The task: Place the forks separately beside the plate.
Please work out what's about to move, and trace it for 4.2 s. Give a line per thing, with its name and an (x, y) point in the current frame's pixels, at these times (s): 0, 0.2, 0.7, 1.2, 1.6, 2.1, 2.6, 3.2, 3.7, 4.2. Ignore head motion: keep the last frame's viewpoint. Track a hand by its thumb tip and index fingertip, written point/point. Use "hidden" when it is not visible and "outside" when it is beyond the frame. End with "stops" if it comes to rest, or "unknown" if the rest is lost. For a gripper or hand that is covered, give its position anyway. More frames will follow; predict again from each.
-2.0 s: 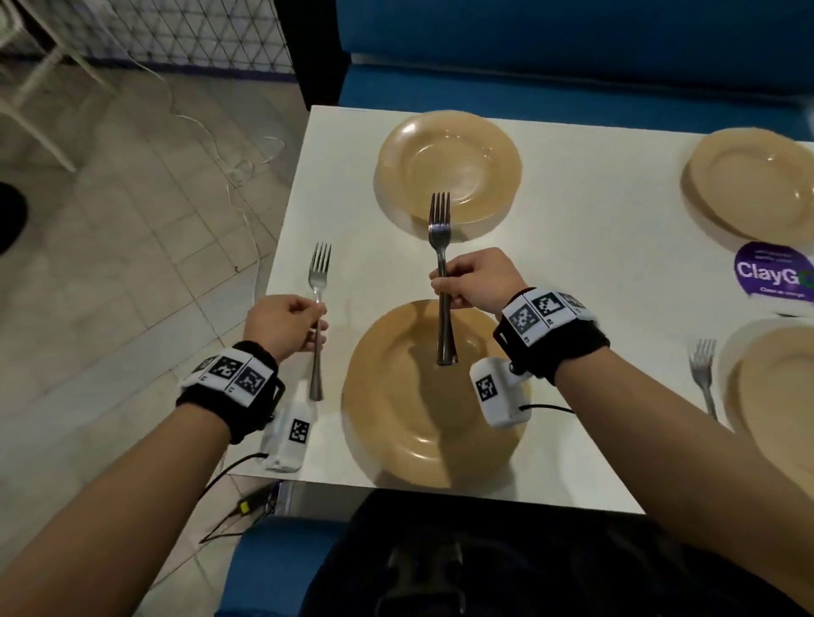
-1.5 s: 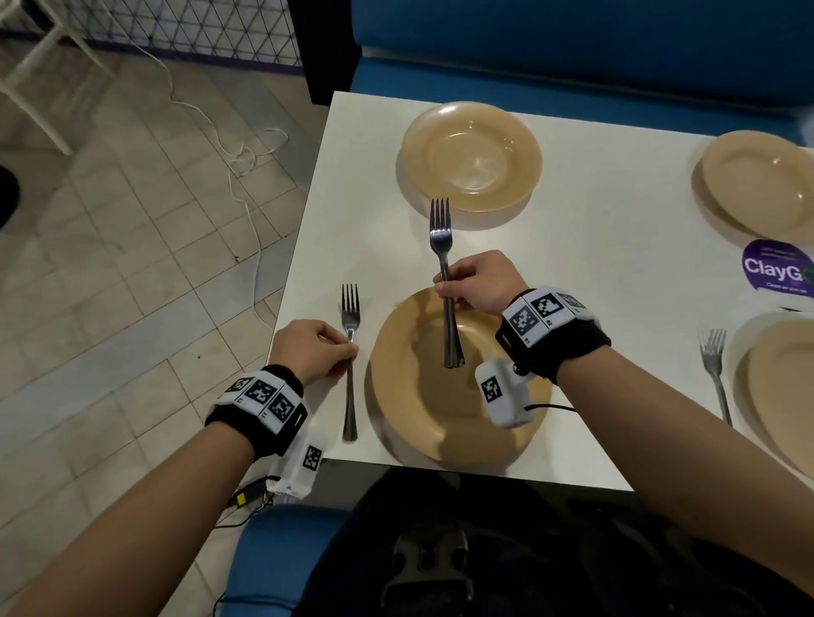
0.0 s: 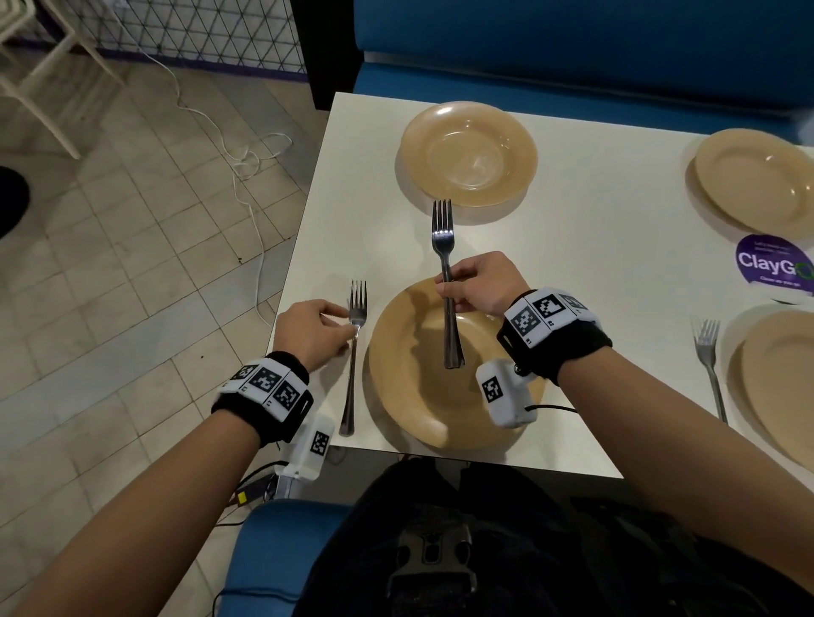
silver fork: (448, 282) (464, 256) (712, 212) outside outside outside outside outside outside outside
silver fork: (448, 282) (464, 256) (687, 217) (791, 214) outside outside outside (813, 166) stops
left hand: (356, 328)/(351, 318) (398, 262)/(396, 251) (679, 233)/(674, 253) (790, 225)/(783, 242) outside outside outside (806, 177)/(812, 185) stops
right hand: (437, 287)/(434, 282) (453, 261)/(451, 258) (688, 212)/(696, 215) outside/(799, 224) outside outside outside outside outside outside

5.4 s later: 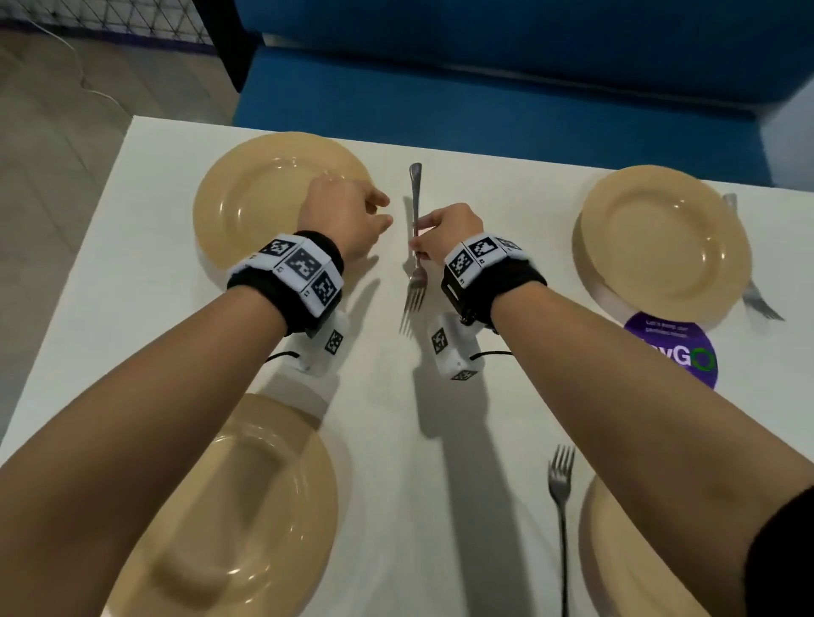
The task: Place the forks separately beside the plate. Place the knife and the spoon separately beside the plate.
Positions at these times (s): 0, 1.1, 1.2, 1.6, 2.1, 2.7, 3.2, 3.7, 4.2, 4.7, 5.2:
silver fork: (416, 244) (397, 224) stops
left hand: (390, 203)/(385, 190) (395, 218)/(389, 228) (394, 215)/(388, 225) (395, 214)/(386, 225) (398, 196)/(411, 175) outside/(806, 323) outside outside outside outside outside
right hand: (408, 243)/(410, 231) (405, 229)/(399, 222) (405, 229)/(399, 222) (399, 230)/(395, 220) (411, 223)/(420, 211) outside outside outside outside outside outside

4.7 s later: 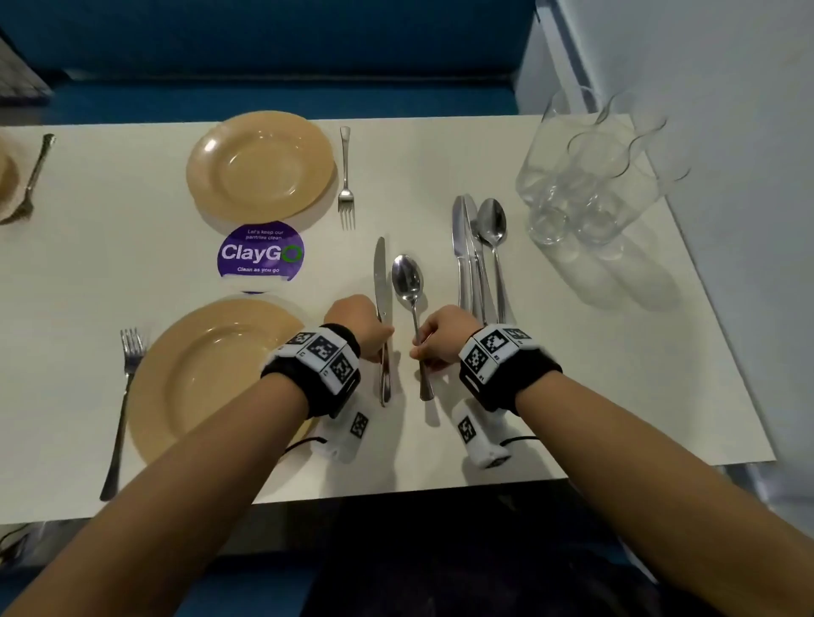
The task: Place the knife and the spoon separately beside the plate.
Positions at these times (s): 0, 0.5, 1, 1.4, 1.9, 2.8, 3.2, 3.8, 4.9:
silver table knife: (383, 321) (373, 366) (353, 376) (340, 382) (342, 380) (340, 385) (340, 387) (308, 382) (308, 382)
silver spoon: (416, 327) (397, 372) (374, 381) (359, 386) stops
left hand: (390, 322)/(381, 339) (375, 367)/(368, 372) (355, 372)/(347, 363) (342, 380)/(338, 372) (343, 379)/(338, 369) (340, 383)/(338, 374) (345, 386)/(337, 373) (372, 345)/(363, 318) (461, 264)/(448, 262)
right hand: (410, 355)/(418, 351) (390, 404)/(407, 383) (382, 388)/(386, 377) (365, 394)/(368, 384) (369, 392)/(371, 380) (365, 395)/(371, 385) (364, 398)/(370, 386) (392, 347)/(401, 331) (500, 270)/(503, 275)

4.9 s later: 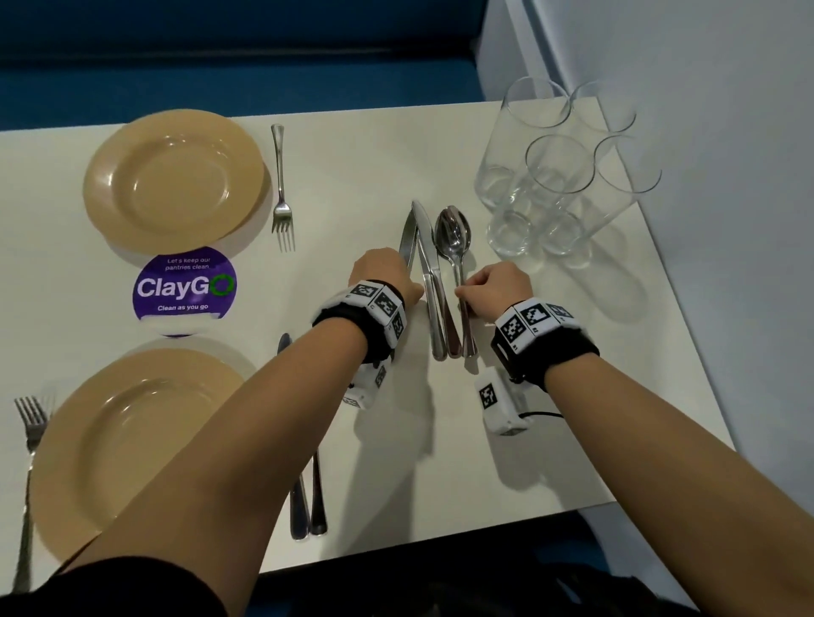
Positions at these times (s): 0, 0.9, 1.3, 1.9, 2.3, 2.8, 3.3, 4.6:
silver table knife: (407, 274) (38, 271) outside outside outside outside outside outside
silver spoon: (460, 280) (92, 293) outside outside outside outside outside outside
left hand: (415, 286)/(399, 288) (46, 276)/(86, 277) outside outside outside outside outside outside
right hand: (460, 290)/(462, 297) (132, 305)/(115, 307) outside outside outside outside outside outside

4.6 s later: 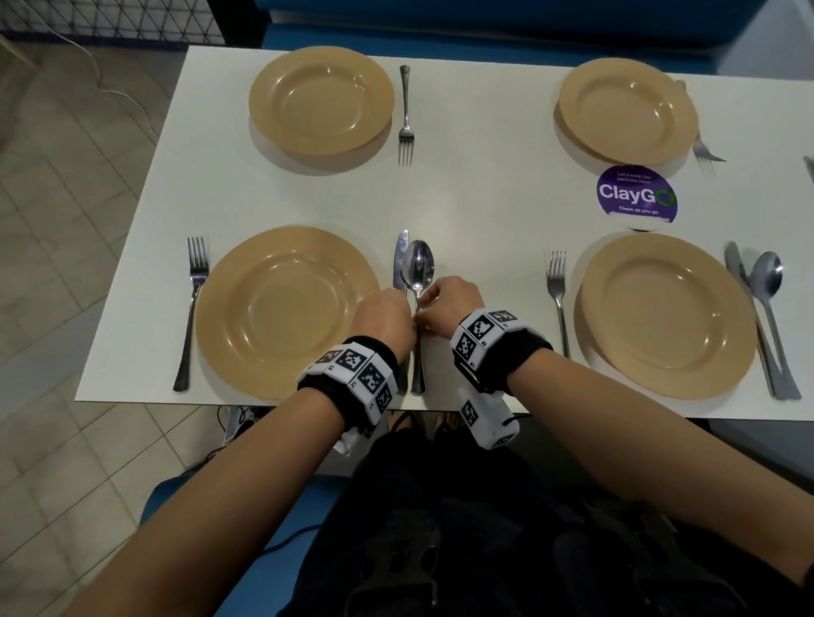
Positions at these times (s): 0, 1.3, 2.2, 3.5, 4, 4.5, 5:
silver table knife: (401, 310) (384, 339) stops
silver table knife: outside outside outside outside (771, 143) (540, 138) (458, 91)
silver spoon: outside outside outside outside outside (566, 139) (516, 147)
left hand: (405, 315)/(398, 312) (550, 208)/(546, 189) outside/(812, 205) outside (771, 131)/(792, 153) (552, 127)/(552, 157) (456, 81)/(471, 106)
right hand: (418, 319)/(420, 312) (573, 208)/(582, 201) outside outside (800, 132)/outside (566, 141)/(551, 136) (520, 149)/(513, 158)

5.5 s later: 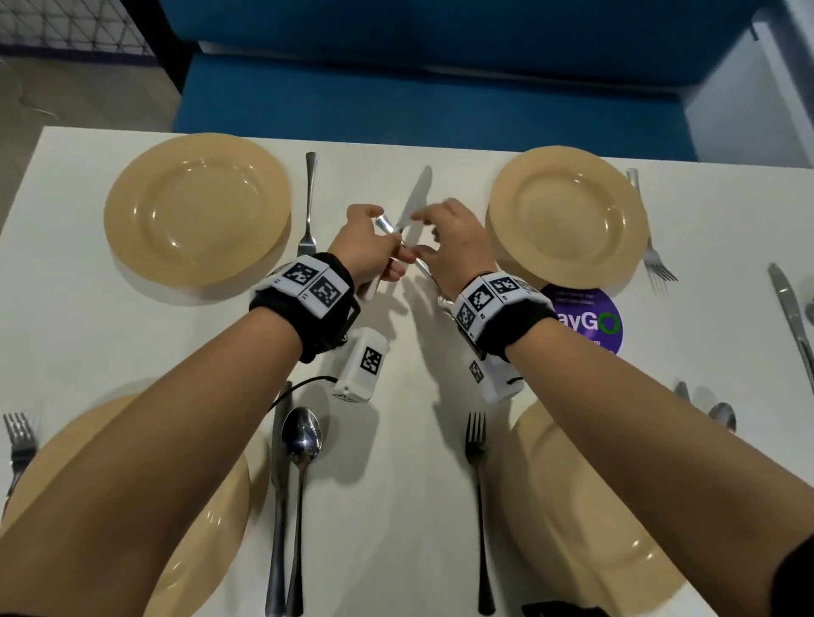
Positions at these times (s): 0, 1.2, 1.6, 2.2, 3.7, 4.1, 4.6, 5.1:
silver table knife: (398, 233) (444, 245) (449, 238) (455, 227) (466, 231) stops
silver spoon: (417, 261) (414, 248) (423, 235) (441, 213) (454, 219) stops
silver table knife: (797, 331) (797, 331) (797, 331) (797, 331) (797, 331) outside outside outside
silver spoon: outside outside outside outside outside outside (813, 357) (812, 337)
left hand: (395, 234)/(382, 213) (424, 253)/(404, 223) (429, 241)/(416, 207) (443, 216)/(437, 190) (470, 198)/(465, 166) (738, 278)/(712, 250) outside (800, 329)/(767, 337)
right hand: (415, 248)/(415, 226) (437, 245)/(449, 247) (453, 228)/(447, 228) (462, 209)/(453, 209) (497, 188)/(503, 175) (775, 275)/(787, 261) outside outside/(807, 353)

